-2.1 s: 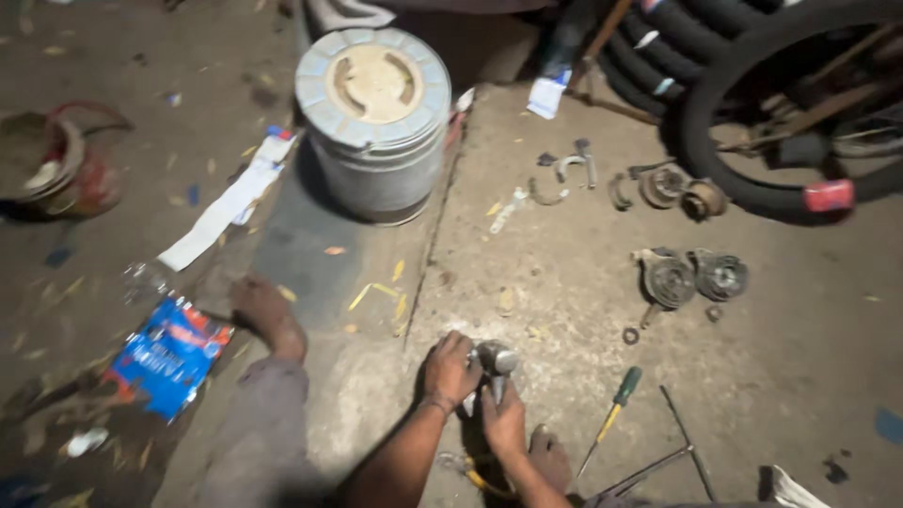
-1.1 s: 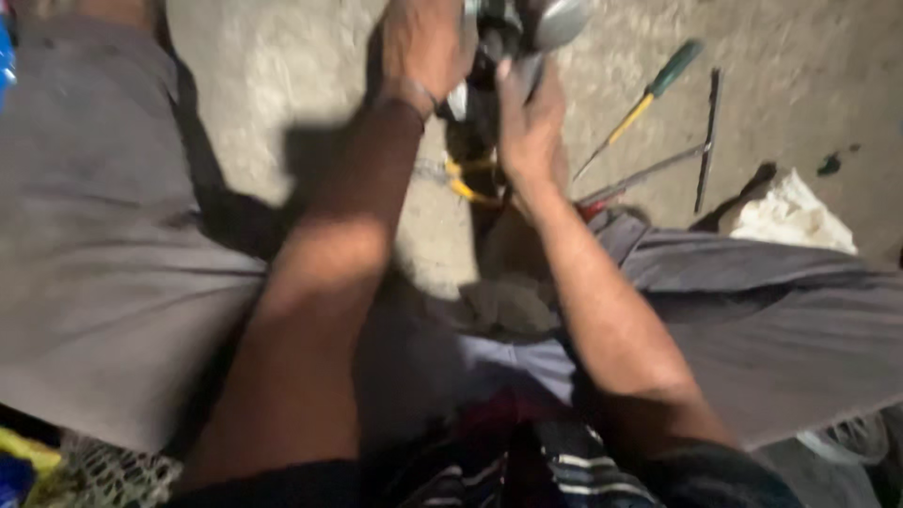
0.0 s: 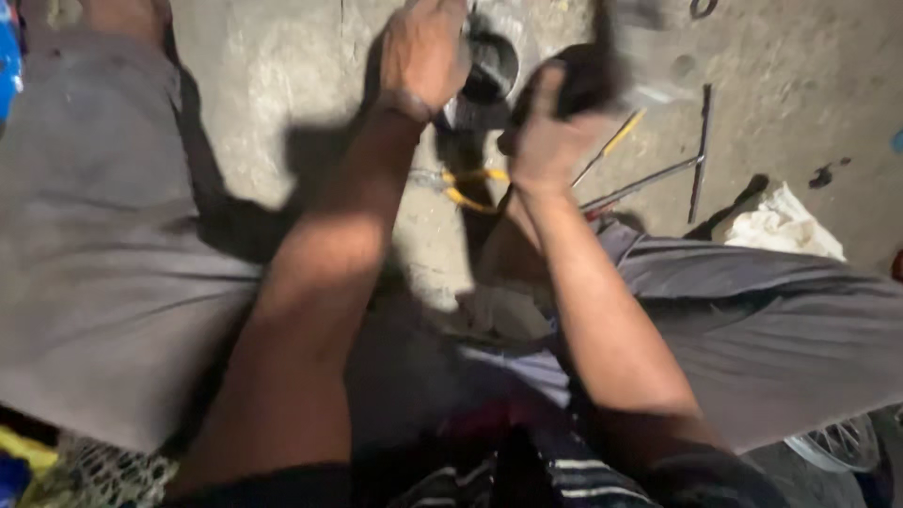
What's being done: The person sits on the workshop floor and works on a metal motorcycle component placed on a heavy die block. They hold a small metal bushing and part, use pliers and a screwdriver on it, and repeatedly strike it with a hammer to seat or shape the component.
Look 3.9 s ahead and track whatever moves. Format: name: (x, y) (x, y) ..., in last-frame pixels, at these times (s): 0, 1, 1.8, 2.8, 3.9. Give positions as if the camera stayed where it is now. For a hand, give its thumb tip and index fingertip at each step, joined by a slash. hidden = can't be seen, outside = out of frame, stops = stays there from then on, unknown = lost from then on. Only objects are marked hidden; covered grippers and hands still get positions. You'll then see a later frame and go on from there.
steel hammer: (618, 73) (723, 73) (534, 60) (544, 105) (545, 123)
small silver metal part: hidden hidden (472, 18) outside outside
left hand: (458, 34)/(463, 5) (455, 36)/(455, 19) (457, 34)/(456, 11) outside outside
right hand: (544, 57)/(574, 45) (593, 65)/(616, 56) (509, 76)/(518, 93) (559, 66)/(568, 70) outside

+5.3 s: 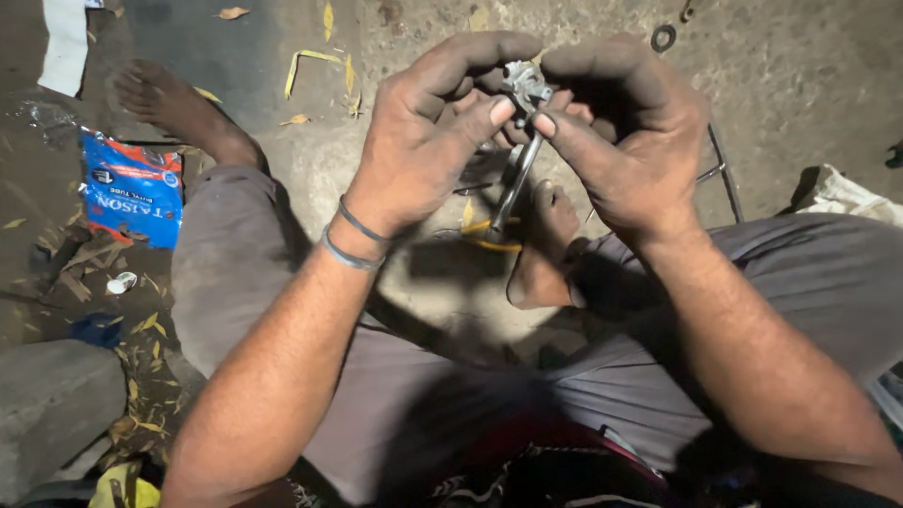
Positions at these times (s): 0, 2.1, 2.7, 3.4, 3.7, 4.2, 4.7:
yellow-handled pliers: (483, 233) (485, 238) (436, 224) (466, 143) (478, 134) (479, 145) (491, 137)
small silver metal part: (523, 85) (497, 32) outside (419, 7) (435, 12) (444, 28) (446, 23)
left hand: (508, 109)/(518, 61) (490, 32)/(491, 1) outside (410, 25)/outside (430, 38)/outside (427, 52)/outside (445, 54)/(435, 12)
right hand: (542, 117)/(560, 81) (487, 236)/(486, 217) (452, 229)/(456, 204) (471, 168)/(478, 133) (479, 163)/(488, 139) (478, 179)/(467, 164) (495, 164)/(500, 119)

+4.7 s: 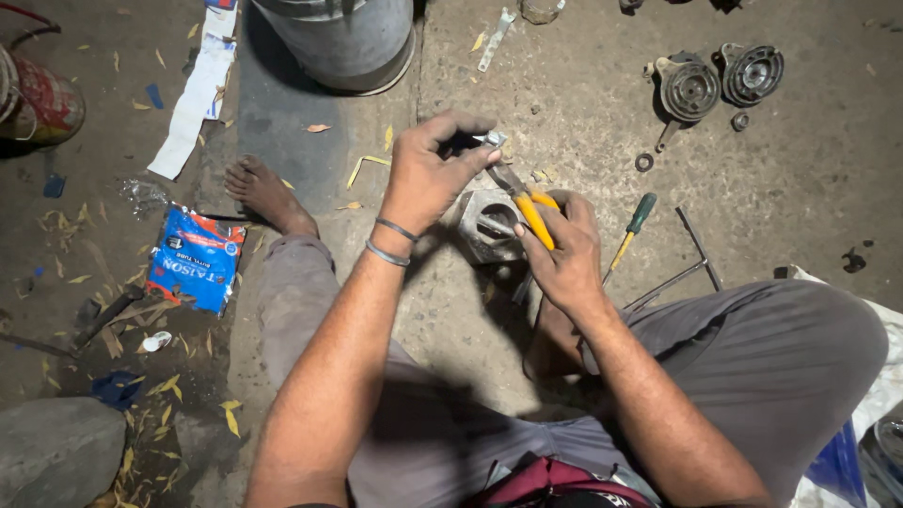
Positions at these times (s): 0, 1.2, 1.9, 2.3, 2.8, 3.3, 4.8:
steel hammer: (528, 282) (528, 282) (528, 282) (528, 282) (516, 208) (514, 209) (445, 208)
yellow-handled pliers: (526, 203) (502, 227) (496, 200) (432, 207) (443, 230) (454, 236) (466, 227)
small silver metal part: (494, 138) (472, 173) (510, 151) (448, 180) (464, 206) (476, 216) (479, 210)
left hand: (492, 156)/(487, 132) (481, 179)/(474, 153) (502, 217)/(501, 209) (441, 223)/(434, 217) (442, 250)/(439, 244) (443, 255)/(446, 245) (470, 244)/(462, 246)
right hand: (521, 233)/(526, 200) (499, 249)/(509, 239) (475, 249)/(495, 219) (504, 237)/(518, 233) (516, 237)/(529, 243) (526, 260)/(554, 257) (507, 252)/(515, 260)

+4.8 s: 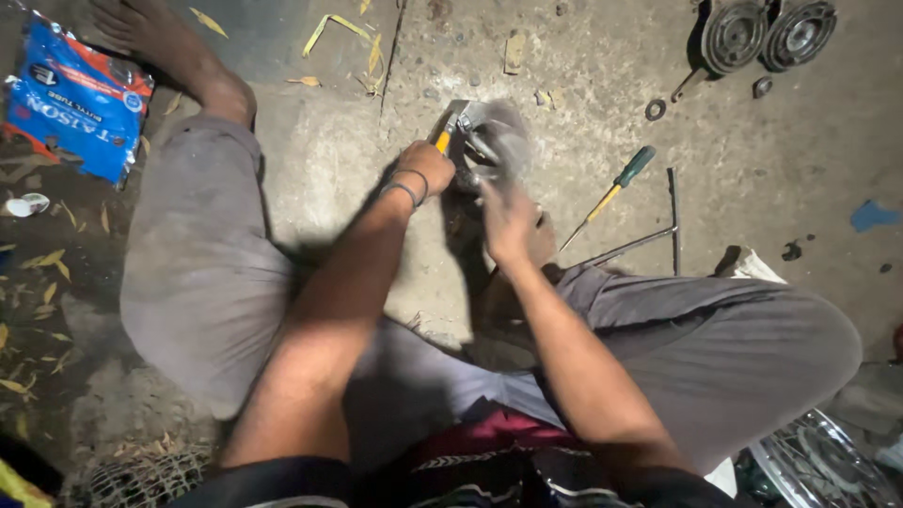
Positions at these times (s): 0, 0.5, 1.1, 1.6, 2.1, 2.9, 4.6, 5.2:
steel hammer: (504, 158) (649, 228) (629, 212) (710, 171) (531, 133) (572, 189) (574, 218) (574, 218)
yellow-handled pliers: (444, 140) (444, 141) (445, 140) (446, 138) (445, 136) (401, 114) (444, 112) (547, 127)
small silver metal part: (464, 123) (464, 126) (464, 125) (465, 124) (464, 121) (415, 72) (467, 63) (604, 72)
left hand: (446, 161)/(436, 161) (447, 162)/(437, 161) (448, 163)/(436, 159) (447, 160)/(436, 157) (449, 158)/(434, 152) (413, 133)/(415, 133) (450, 139)/(459, 131) (529, 177)/(563, 159)
right hand: (493, 186)/(497, 195) (523, 187)/(523, 186) (563, 189)/(544, 174) (586, 146)/(586, 157) (492, 161)/(501, 184) (566, 139)/(582, 143) outside (647, 163)/(648, 148)

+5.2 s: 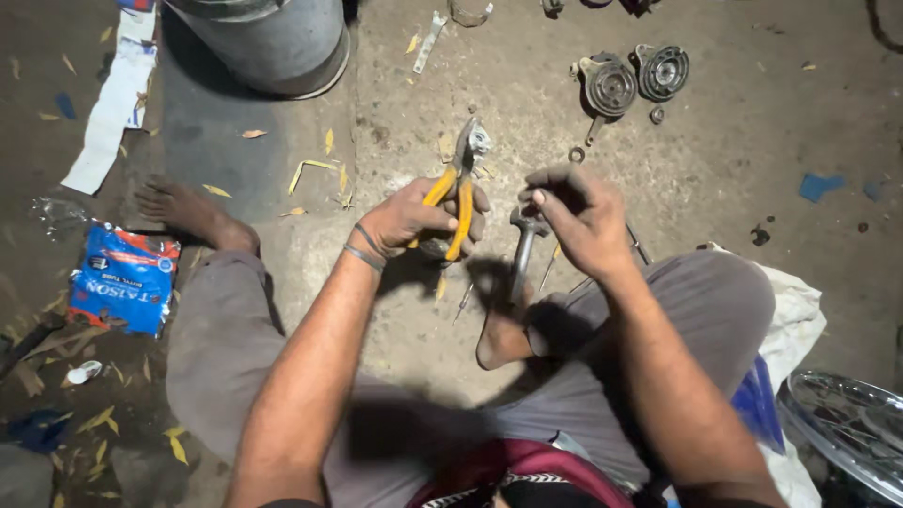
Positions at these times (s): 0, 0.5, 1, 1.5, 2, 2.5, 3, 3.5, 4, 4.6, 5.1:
steel hammer: (523, 251) (523, 251) (523, 251) (523, 251) (523, 251) (524, 251) (532, 242) (462, 219) (482, 189) (493, 223) (494, 211)
yellow-handled pliers: (456, 186) (457, 190) (467, 183) (455, 201) (455, 201) (409, 228) (408, 224) (413, 225) (410, 227) (415, 215) (427, 224)
small silver metal part: (480, 140) (507, 171) (517, 158) (496, 167) (495, 166) (426, 210) (420, 203) (423, 204) (423, 202) (432, 175) (443, 178)
left hand: (453, 224)/(478, 205) (455, 220)/(477, 197) (449, 208)/(461, 174) (448, 231)/(451, 199) (445, 231)/(445, 204) (403, 245)/(401, 247) (406, 243)/(404, 242) (413, 242)/(407, 239) (412, 243)/(404, 241) (421, 237)/(431, 227) (441, 238)/(445, 222)
right hand: (535, 189)/(533, 179) (542, 186)/(538, 171) (517, 179)/(522, 152) (503, 181)/(500, 164) (499, 181)/(497, 164) (508, 239)/(527, 232) (518, 238)/(530, 243) (449, 242)/(460, 241) (461, 211)/(473, 220) (485, 218)/(496, 212) (444, 183)/(453, 173)

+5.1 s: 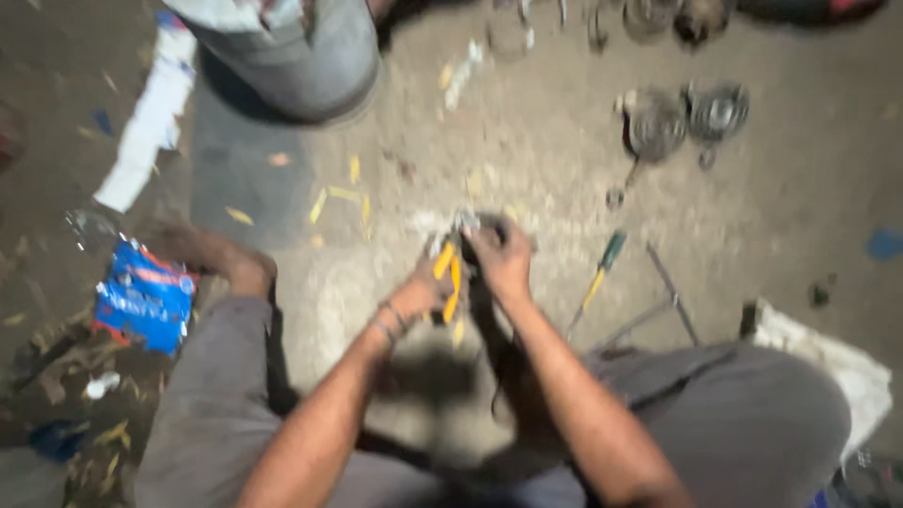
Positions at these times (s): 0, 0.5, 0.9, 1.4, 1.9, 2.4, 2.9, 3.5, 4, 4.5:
steel hammer: (522, 260) (524, 247) (524, 247) (518, 265) (526, 270) (474, 273) (524, 252) (527, 262) (530, 277) (530, 277)
yellow-handled pliers: (449, 268) (450, 263) (444, 257) (422, 267) (424, 261) (431, 258) (416, 262) (469, 295) (405, 264) (413, 306)
small silver metal part: (468, 226) (474, 229) (473, 228) (441, 242) (442, 244) (446, 239) (454, 224) (454, 224) (455, 222) (464, 205)
left hand: (463, 285)/(468, 267) (458, 284)/(461, 276) (444, 278)/(448, 266) (435, 275)/(430, 279) (428, 282)/(423, 285) (438, 278)/(432, 277) (426, 280)/(426, 283) (472, 323)/(472, 325) (418, 291)/(413, 290) (448, 222)/(440, 229)
right hand: (469, 231)/(479, 220) (471, 236)/(478, 224) (475, 230)/(471, 230) (496, 239)/(511, 234) (518, 275)/(529, 275) (463, 285)/(480, 286) (507, 261)/(522, 272) (495, 232)/(478, 244) (442, 223)/(456, 210) (453, 212)/(472, 192)

